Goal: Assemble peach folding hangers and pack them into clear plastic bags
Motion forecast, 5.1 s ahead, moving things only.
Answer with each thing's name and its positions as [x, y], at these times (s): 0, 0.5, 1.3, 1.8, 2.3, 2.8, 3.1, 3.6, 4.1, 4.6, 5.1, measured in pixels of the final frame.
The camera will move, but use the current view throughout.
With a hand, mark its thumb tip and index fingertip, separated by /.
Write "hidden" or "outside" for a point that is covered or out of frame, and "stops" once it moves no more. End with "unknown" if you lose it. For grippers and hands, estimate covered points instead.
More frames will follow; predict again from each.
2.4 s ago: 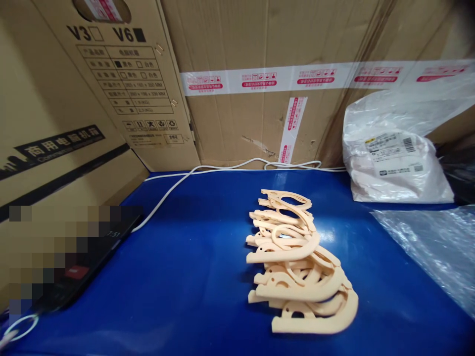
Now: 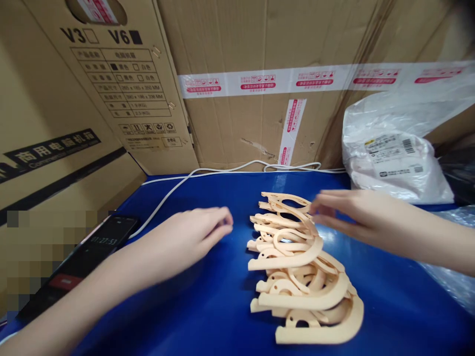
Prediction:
peach folding hanger: [294, 251] [298, 229] [341, 163] [266, 152] [277, 168] [275, 173] [284, 163] [299, 166] [299, 174] [280, 149] [278, 169]
left hand: [233, 220]/[237, 223] [275, 171]/[282, 193] [252, 168]/[249, 177] [270, 161]/[270, 162] [277, 179]/[276, 175] [263, 161]/[268, 165] [266, 152]/[266, 164] [273, 167]/[273, 172] [275, 173]/[269, 175] [274, 157]/[281, 160] [271, 165]/[270, 172]
right hand: [308, 214]/[314, 220] [285, 188]/[282, 183] [294, 141]/[295, 151] [295, 152]/[303, 149] [289, 163]/[290, 171] [279, 160]/[281, 174] [287, 158]/[287, 164] [299, 167]/[298, 171] [299, 173]/[301, 178] [315, 135]/[316, 131] [286, 174]/[284, 180]

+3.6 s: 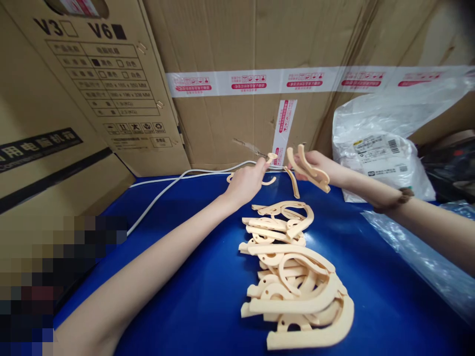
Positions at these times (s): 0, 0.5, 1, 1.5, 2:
peach folding hanger: [291, 166] [291, 174] [272, 150] [270, 169] [260, 174]
left hand: [265, 167]/[265, 173] [267, 174]/[262, 175] [265, 157]/[273, 161] [263, 166]/[262, 173] [235, 170]/[232, 175]
right hand: [291, 167]/[290, 171] [291, 173]/[293, 179] [305, 135]/[306, 131] [278, 175]/[277, 181] [305, 167]/[304, 164]

